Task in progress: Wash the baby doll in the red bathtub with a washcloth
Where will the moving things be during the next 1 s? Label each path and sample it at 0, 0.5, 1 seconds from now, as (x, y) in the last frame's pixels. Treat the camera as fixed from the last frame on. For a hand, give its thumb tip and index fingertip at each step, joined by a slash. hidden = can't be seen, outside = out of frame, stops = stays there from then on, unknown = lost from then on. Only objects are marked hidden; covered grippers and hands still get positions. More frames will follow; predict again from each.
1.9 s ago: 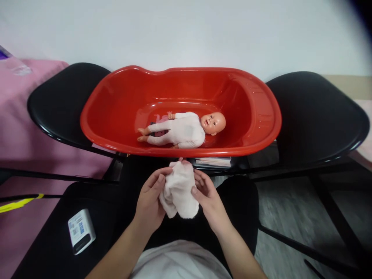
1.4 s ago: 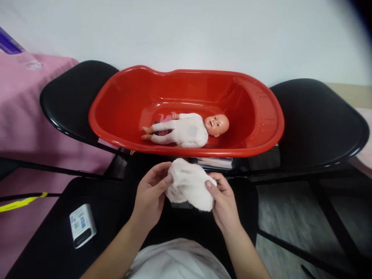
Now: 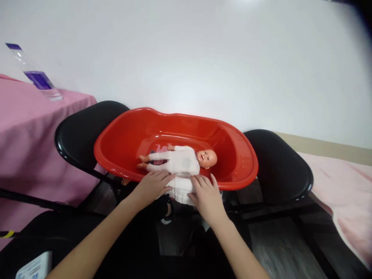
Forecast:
left hand: (170, 187)/(174, 176) (166, 170)/(171, 162) (163, 171)/(167, 171)
right hand: (192, 190)/(190, 177) (196, 178)/(192, 174) (196, 177)/(192, 169)

